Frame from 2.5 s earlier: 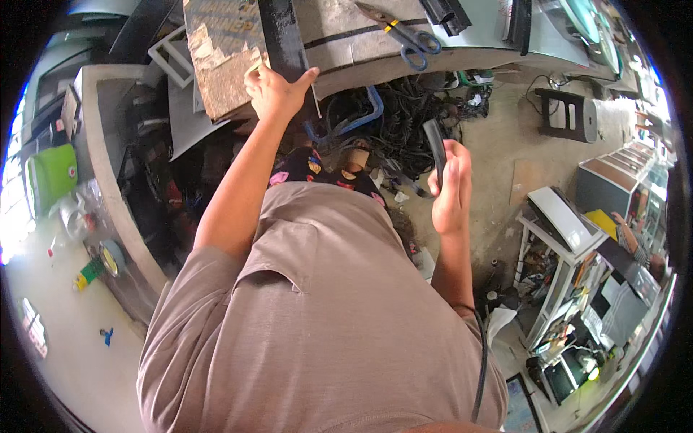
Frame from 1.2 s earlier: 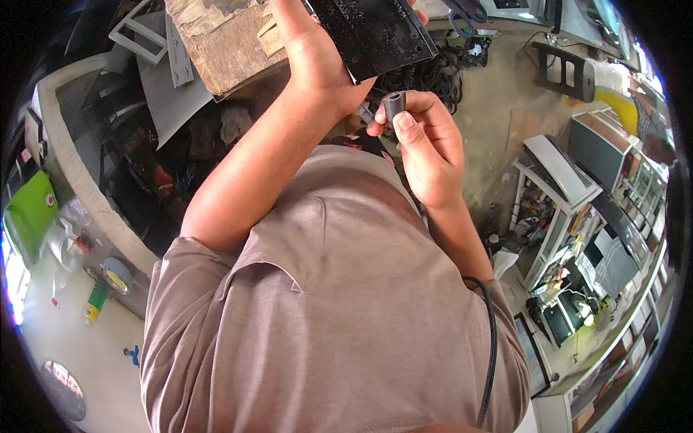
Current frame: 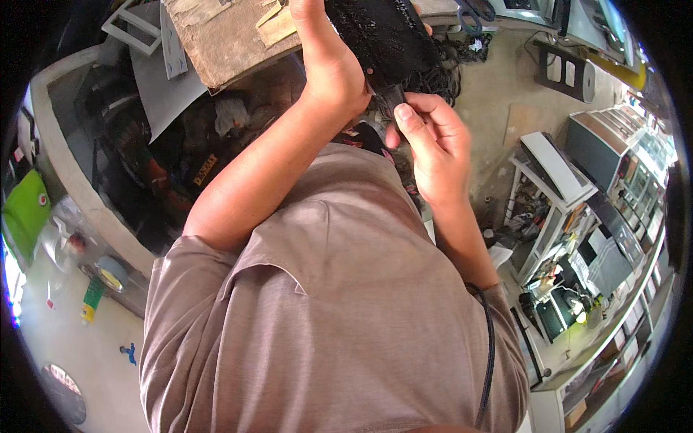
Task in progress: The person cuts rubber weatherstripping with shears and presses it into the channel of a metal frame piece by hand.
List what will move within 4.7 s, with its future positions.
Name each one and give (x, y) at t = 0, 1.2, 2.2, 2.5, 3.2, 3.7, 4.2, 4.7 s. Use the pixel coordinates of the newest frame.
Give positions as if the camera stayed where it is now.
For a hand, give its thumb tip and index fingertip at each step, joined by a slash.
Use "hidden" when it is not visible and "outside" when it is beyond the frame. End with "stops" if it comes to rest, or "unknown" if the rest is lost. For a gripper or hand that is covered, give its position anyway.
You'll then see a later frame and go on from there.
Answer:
black rubber weatherstrip: (396, 100) (410, 116) (409, 126) (408, 127) (434, 57) (275, 35) (469, 98) (555, 135)
long black metal frame piece: (381, 38) (400, 49) (401, 62) (400, 66) outside stops
blue-handled shears with yellow bands: (474, 11) (474, 11) (474, 11) (474, 11) (474, 11) outside (463, 78) (505, 209)
left hand: outside outside (245, 1)/outside outside (401, 70)/(387, 18) (254, 68)/(278, 101) (446, 140)/(453, 69) (538, 145)/(551, 106)
right hand: (400, 108)/(393, 103) (422, 122)/(407, 115) (418, 134)/(406, 126) (418, 136)/(406, 127) (441, 65)/(439, 58) (464, 11)/outside (488, 133)/(455, 124) (463, 299)/(458, 203)

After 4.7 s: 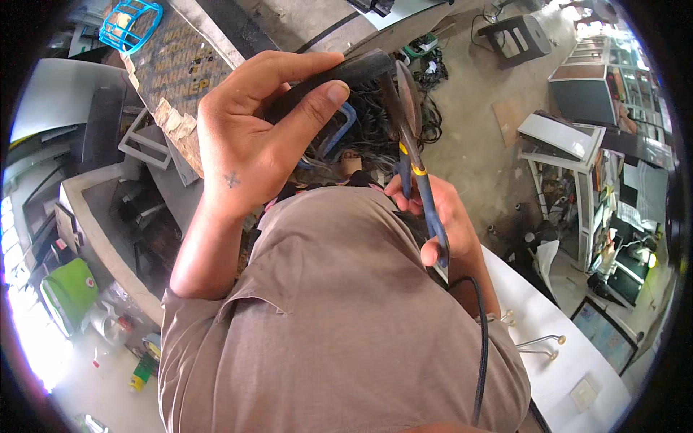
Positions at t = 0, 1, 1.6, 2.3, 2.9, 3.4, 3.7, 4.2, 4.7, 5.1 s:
black rubber weatherstrip: (349, 73) (364, 76) (373, 82) (381, 81) (305, 110) (255, 126) (310, 100) (355, 113) (323, 110) (317, 107)
long black metal frame piece: (240, 27) (240, 27) (240, 27) (240, 27) (240, 27) (240, 27) (240, 27) (268, 65) (283, 71) (287, 71)
blue-handled shears with yellow bands: (414, 165) (409, 158) (412, 161) (408, 170) (395, 97) (312, 35) (300, 43) stops
left hand: (332, 91)/(327, 61) (355, 85)/(361, 59) (362, 91)/(368, 63) (362, 89)/(374, 63) (293, 115)/(297, 86) (261, 141)/(250, 118) (285, 96)/(274, 91) (267, 88)/(258, 91) (242, 50)/(277, 38) (219, 67)/(267, 31)
right hand: (419, 269)/(394, 190) (406, 263)/(385, 193) (400, 255)/(397, 205) (383, 234)/(389, 213) (376, 156)/(398, 142) (328, 52)/(346, 37) (320, 121)/(302, 120) (366, 129)/(350, 123) (330, 115)/(318, 115) (322, 111)/(315, 113)

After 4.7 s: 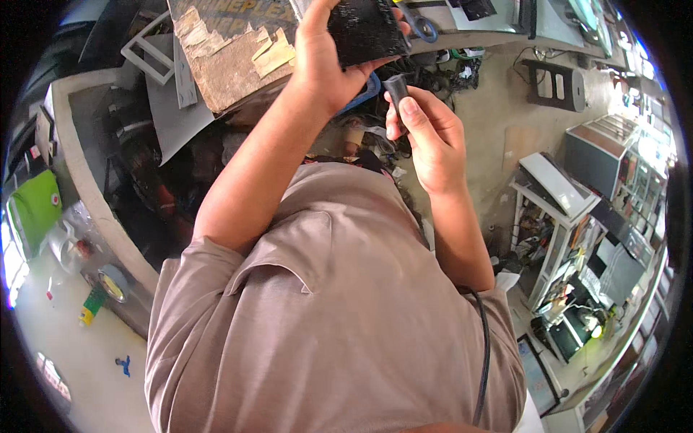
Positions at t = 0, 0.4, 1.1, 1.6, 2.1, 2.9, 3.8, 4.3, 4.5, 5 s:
black rubber weatherstrip: (397, 92) (389, 84) (383, 78) (382, 80) (379, 80) (365, 87) (356, 89) (353, 81) (342, 88) (360, 82)
long black metal frame piece: (363, 27) (349, 24) (348, 24) (351, 28) (347, 32) (342, 15) outside outside outside outside
left hand: outside outside (290, 6)/outside (292, 2)/outside (300, 18)/(329, 5) (287, 12)/(362, 9) (271, 5)/(360, 6) outside/(365, 1) outside/(363, 6) outside
right hand: (405, 102)/(386, 93) (395, 92)/(380, 88) (388, 85)/(379, 88) (388, 87)/(380, 88) (389, 85)/(377, 89) (371, 107)/(371, 100) (367, 104)/(363, 111) (363, 96)/(359, 103) (351, 104)/(346, 110) (364, 111)/(353, 123)

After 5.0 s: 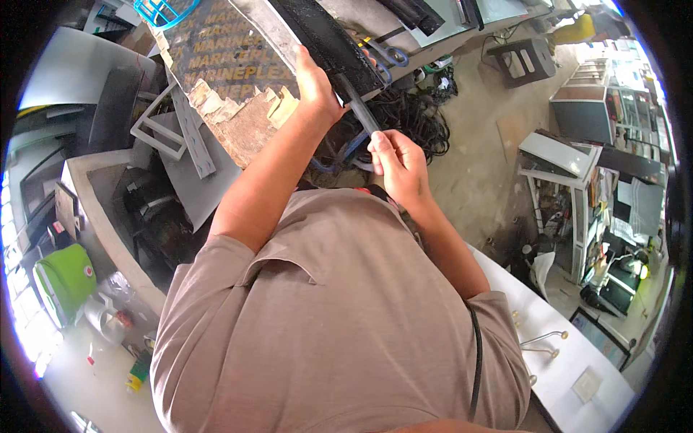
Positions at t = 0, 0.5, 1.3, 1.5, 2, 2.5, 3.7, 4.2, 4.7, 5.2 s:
black rubber weatherstrip: (363, 114) (389, 115) (393, 125) (396, 116) (381, 122) (394, 111) (411, 138) (399, 148) (377, 158) (384, 166)
long black metal frame piece: (330, 45) (354, 52) (351, 56) (350, 52) (314, 21) (358, 23) (365, 60) (352, 34) (318, 61) (322, 63)
left hand: (298, 46)/(355, 43) (318, 51)/(375, 44) (318, 57)/(371, 52) (322, 54)/(370, 47) (307, 53)/(351, 47) (340, 50)/(389, 49) (320, 58)/(390, 51) (323, 59)/(389, 59) (308, 94)/(361, 88) (311, 97)/(367, 92)
right hand: (373, 135)/(367, 148) (399, 127)/(394, 143) (405, 139)/(401, 157) (410, 130)/(412, 144) (394, 137)/(390, 152) (406, 127)/(400, 141) (428, 153)/(425, 166) (413, 167)/(411, 180) (387, 166)/(389, 179) (392, 181)/(392, 197)

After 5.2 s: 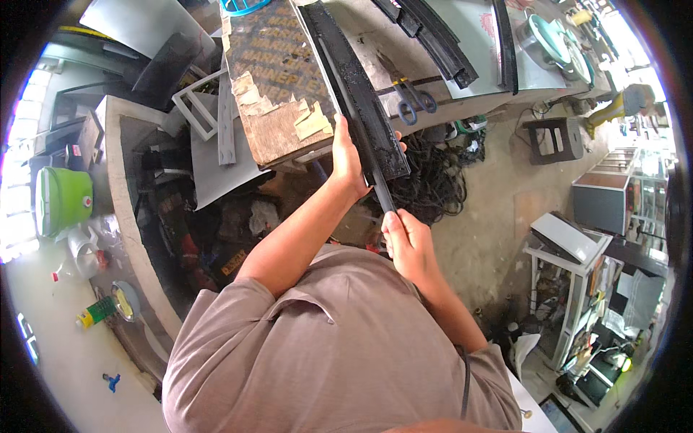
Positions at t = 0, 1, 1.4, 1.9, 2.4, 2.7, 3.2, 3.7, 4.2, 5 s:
black rubber weatherstrip: (384, 197) (384, 195) (380, 187) (382, 186) (381, 192) (386, 188) (385, 193) (385, 186) (383, 181) (385, 196)
long black metal frame piece: (355, 87) (369, 118) (373, 128) (378, 133) (374, 132) (376, 128) (358, 90) stops
left hand: (337, 115)/(389, 125) (340, 122)/(395, 134) (343, 127)/(394, 136) (345, 122)/(396, 134) (339, 118)/(393, 127) (343, 115)/(395, 125) (345, 125)/(396, 137) stops
right hand: (388, 213)/(384, 229) (390, 211)/(384, 227) (385, 200)/(377, 211) (388, 196)/(384, 215) (385, 203)/(383, 221) (389, 201)/(389, 218) (387, 200)/(382, 217) (389, 197)/(386, 215) (388, 191)/(385, 209) (391, 204)/(388, 222)

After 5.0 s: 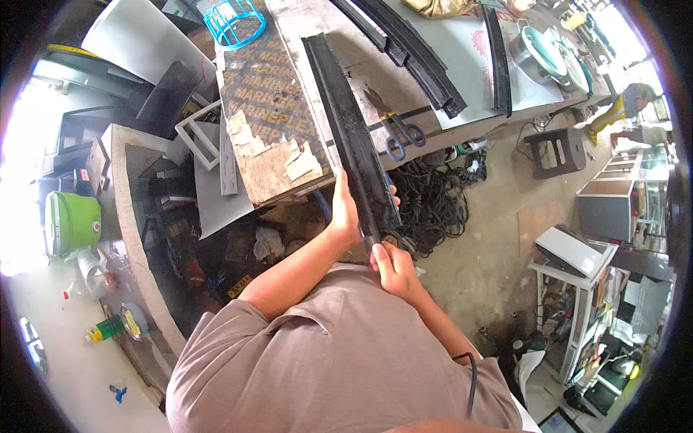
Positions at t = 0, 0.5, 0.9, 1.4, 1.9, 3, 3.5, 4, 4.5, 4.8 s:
black rubber weatherstrip: (371, 235) (375, 229) (373, 231) (371, 223) (340, 165) (340, 175) (337, 182) stops
long black metal frame piece: (349, 128) (352, 126) (350, 126) (350, 125) (332, 90) (334, 137) stops
blue-handled shears with yellow bands: (388, 117) (388, 117) (388, 117) (388, 117) (388, 117) (412, 173) (377, 174) (372, 176) (363, 176) (364, 176)
left hand: (335, 167)/(384, 177) (338, 166)/(388, 177) (337, 166)/(387, 176) (334, 161)/(385, 173) (337, 122)/(331, 128) (341, 183)/(338, 183) (336, 189)/(336, 190) stops
right hand: (376, 243)/(375, 259) (376, 238)/(374, 255) (378, 239)/(374, 255) (371, 233)/(370, 249) (339, 171)/(336, 189) (437, 188)/(443, 189) (405, 184)/(412, 186) (399, 184)/(405, 186) (385, 187)/(408, 186) (389, 188)/(409, 183)

